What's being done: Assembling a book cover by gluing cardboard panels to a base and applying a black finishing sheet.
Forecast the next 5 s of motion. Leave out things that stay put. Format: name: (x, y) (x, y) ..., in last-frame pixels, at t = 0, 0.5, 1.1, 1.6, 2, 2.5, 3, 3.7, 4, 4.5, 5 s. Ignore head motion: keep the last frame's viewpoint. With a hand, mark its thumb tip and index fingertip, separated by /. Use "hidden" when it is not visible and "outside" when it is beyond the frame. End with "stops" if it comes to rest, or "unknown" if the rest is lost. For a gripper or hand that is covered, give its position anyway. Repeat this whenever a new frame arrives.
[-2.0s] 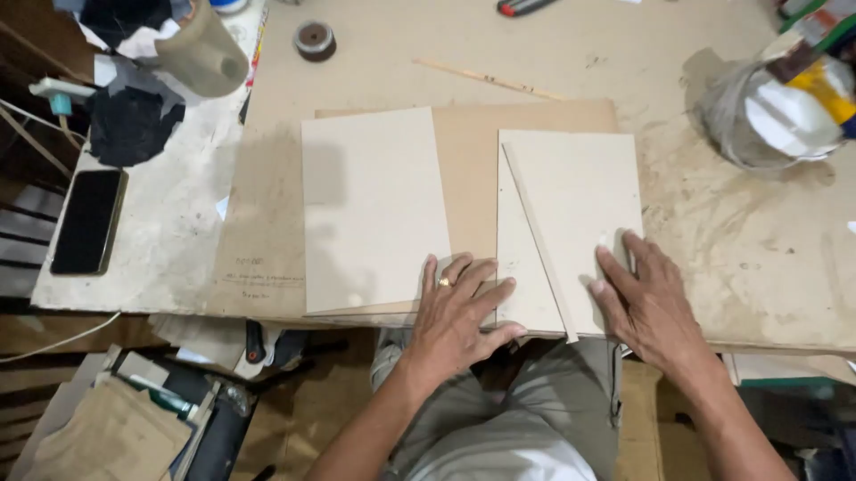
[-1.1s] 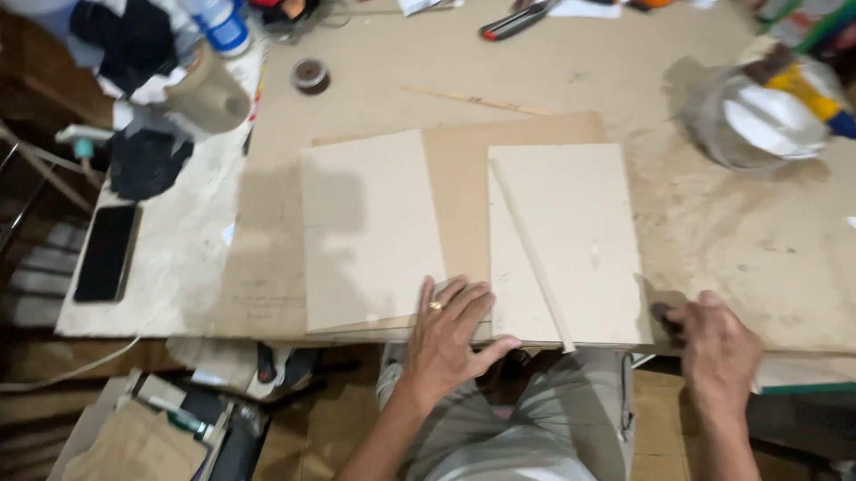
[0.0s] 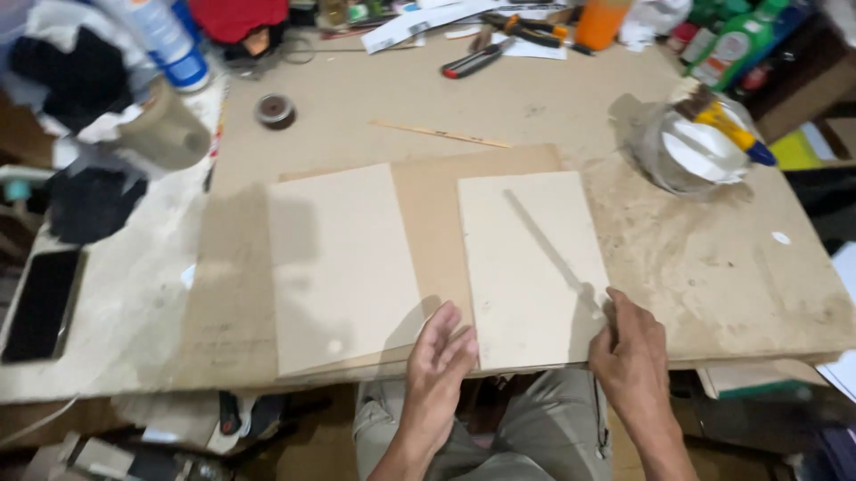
cream cardboard panel with a small stain: (532, 267) (652, 236) (735, 201) (506, 260) (527, 267) (527, 267) (521, 267) (476, 246) stops
narrow cardboard spine strip: (558, 254) hidden hidden (571, 229) (489, 259) (415, 273) (416, 291) stops
left hand: (472, 344)/(450, 306) (709, 365)/(700, 291) (749, 387)/(750, 341) (480, 366)/(441, 331) (473, 370)/(469, 351) (435, 321)/(424, 309) (346, 302)/(318, 283) (350, 303)/(305, 278) (357, 294)/(323, 274) (356, 299)/(300, 280) (351, 302)/(300, 278)
right hand: (610, 331)/(610, 292) (702, 377)/(720, 338) (695, 338)/(736, 300) (593, 313)/(618, 279) (530, 338)/(540, 310) (448, 370)/(445, 348) (549, 322)/(573, 298) (502, 292)/(528, 254) (535, 279)/(557, 243) (536, 274)/(552, 249) (547, 276)/(556, 256)

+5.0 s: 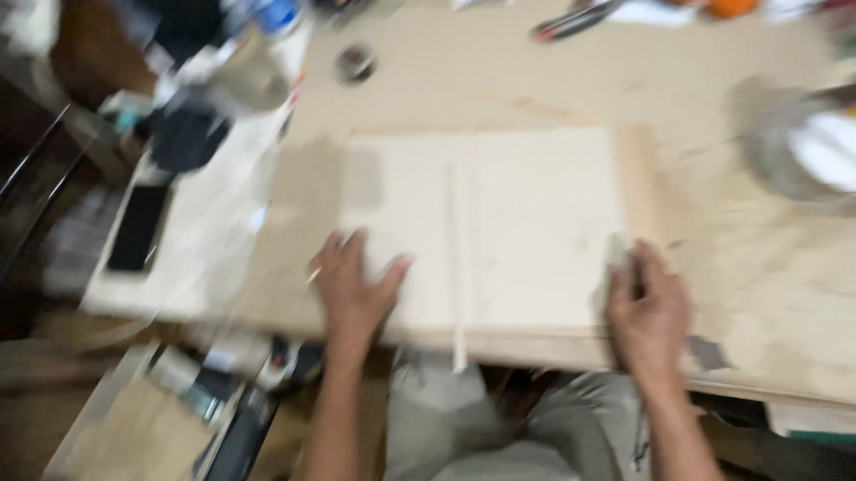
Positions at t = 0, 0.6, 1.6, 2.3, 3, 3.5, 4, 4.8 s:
plain cream cardboard panel: (407, 230) (438, 228) (462, 230) (464, 230) (460, 230) (464, 223) (463, 240) (469, 239)
cream cardboard panel with a small stain: (550, 227) (580, 232) (607, 235) (610, 236) (619, 237) (610, 230) (615, 250) (616, 254)
large brown paper base sheet: (498, 230) (498, 230) (498, 230) (498, 230) (512, 230) (522, 223) (527, 244) (528, 246)
left hand: (409, 264)/(362, 234) (400, 253)/(376, 232) (402, 252)/(396, 225) (407, 252)/(401, 227) (428, 255)/(373, 229) (416, 242)/(373, 217) (380, 237)/(367, 213) (393, 259)/(391, 248)
right hand: (620, 269)/(634, 249) (658, 279)/(677, 251) (694, 283)/(715, 255) (698, 285)/(720, 255) (700, 279)/(744, 248) (708, 277)/(713, 244) (716, 299)/(728, 274) (702, 311)/(720, 287)

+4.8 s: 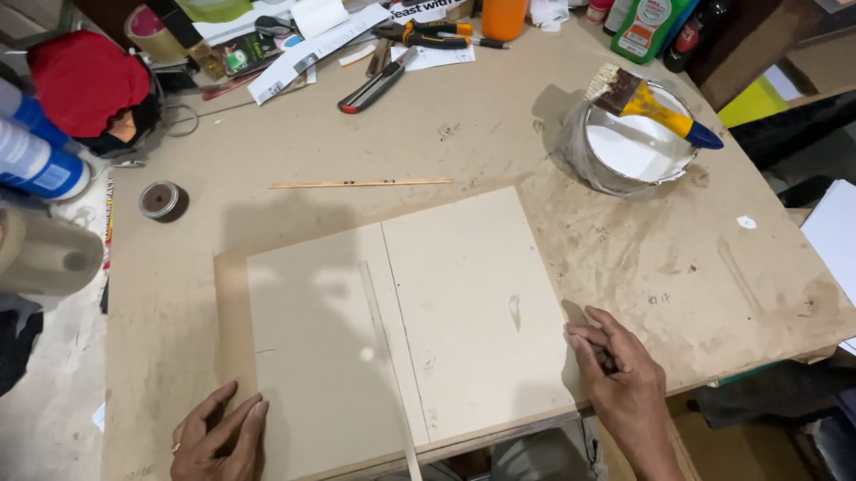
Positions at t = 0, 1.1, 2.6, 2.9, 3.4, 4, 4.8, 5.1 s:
narrow cardboard spine strip: (389, 370) (389, 370) (388, 365) (371, 371) (466, 305) (478, 300) (538, 280) (482, 330)
left hand: (260, 407)/(253, 396) (255, 404)/(247, 396) outside outside outside outside outside outside/(440, 471)
right hand: (576, 344)/(587, 308) (440, 190)/(429, 182) (645, 343)/(656, 323) (626, 378)/(641, 356) (425, 426)/(465, 340) (435, 451)/(476, 357) (477, 424)/(493, 344) (459, 440)/(472, 357)

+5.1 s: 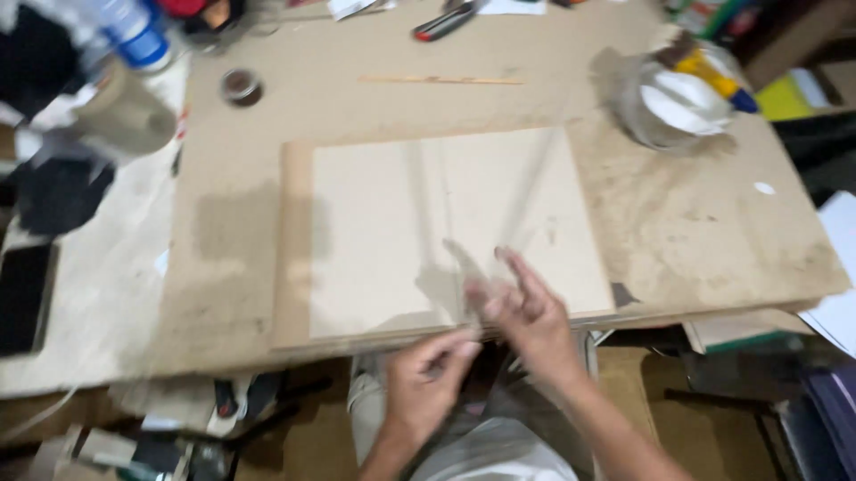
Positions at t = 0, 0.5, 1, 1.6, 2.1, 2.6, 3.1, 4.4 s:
narrow cardboard spine strip: (519, 230) (329, 234) stops
glue brush with yellow and blue handle: hidden (695, 60) (705, 39) (732, 45) (798, 61) (723, 55) (706, 61) (757, 70)
left hand: (466, 343)/(469, 333) (332, 314)/(308, 298) (333, 310)/(316, 297) (426, 313)/(422, 294) (490, 342)/(485, 297) (471, 335)/(485, 296) stops
right hand: (496, 297)/(510, 246) (710, 79)/(722, 69) (717, 56)/(726, 64) (768, 61)/(773, 45) (786, 57)/(781, 63) (693, 68)/(708, 75) (679, 72)/(699, 72) (778, 42)/(760, 70)

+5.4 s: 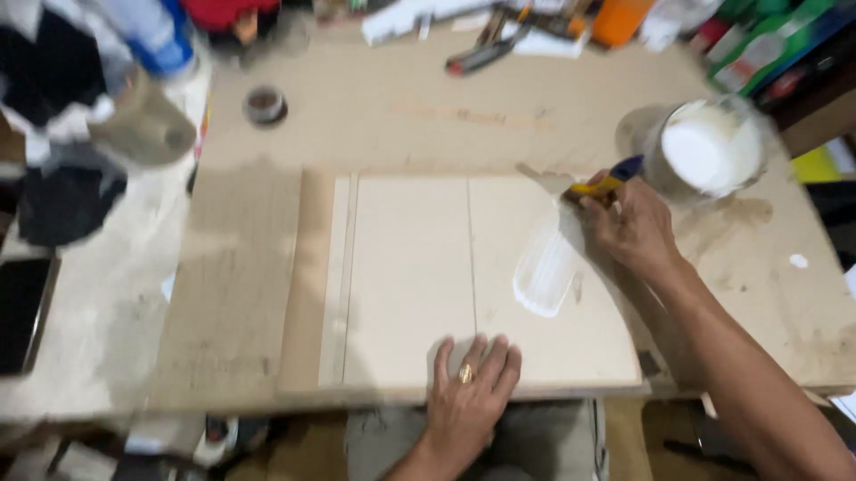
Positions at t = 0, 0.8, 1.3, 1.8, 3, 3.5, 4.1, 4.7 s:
glue brush with yellow and blue handle: (599, 186) (569, 293) (558, 267) (540, 252) (490, 276) (524, 231) (495, 190) (517, 322)
left hand: (488, 389)/(514, 353) (507, 353)/(512, 351) (505, 358)/(512, 349) (504, 351)/(508, 353) (503, 348)/(506, 352) (509, 351)/(509, 352) (507, 358)/(510, 354) (454, 265)/(468, 249)
right hand: (585, 208)/(588, 203) (572, 301)/(560, 301) (561, 282)/(546, 269) (537, 268)/(521, 260) (494, 291)/(479, 262) (518, 241)/(507, 237) (498, 214)/(494, 208) (512, 333)/(508, 327)

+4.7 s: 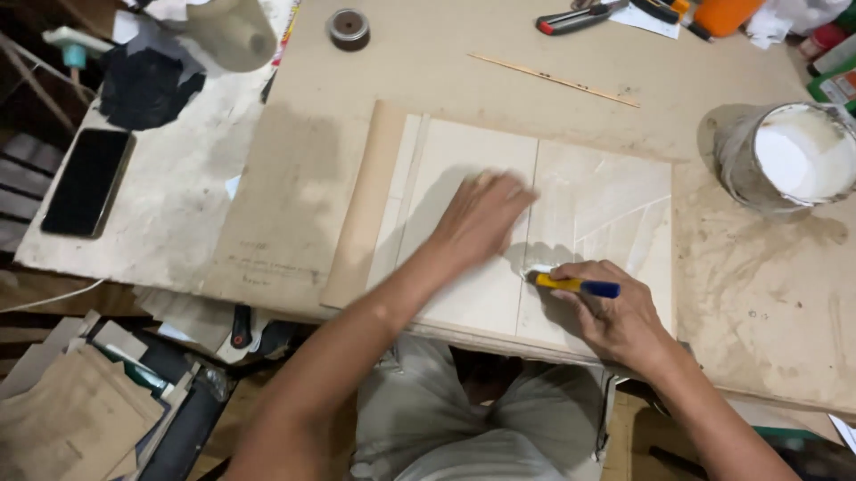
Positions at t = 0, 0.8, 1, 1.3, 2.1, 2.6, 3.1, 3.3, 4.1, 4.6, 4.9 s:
glue brush with yellow and blue handle: (567, 283) (554, 360) (616, 233) (609, 372) (697, 202) (700, 180) (711, 384) (768, 348) (538, 359) (692, 229) (720, 152)
left hand: (509, 220)/(527, 206) (508, 192)/(531, 193) (501, 194)/(534, 190) (507, 190)/(534, 190) (553, 268)/(540, 197) (549, 266)/(544, 196) (546, 270)/(542, 197) (546, 270)/(541, 195) (540, 265)/(547, 185) (544, 267)/(545, 196) (552, 264)/(547, 187)
right hand: (560, 292)/(556, 286) (559, 363)/(542, 343) (619, 268)/(605, 244) (611, 368)/(595, 358) (682, 222)/(683, 203) (671, 216)/(673, 202) (706, 387)/(683, 375) (719, 358)/(718, 338) (563, 381)/(550, 342) (670, 240)/(655, 235) (688, 173)/(695, 155)

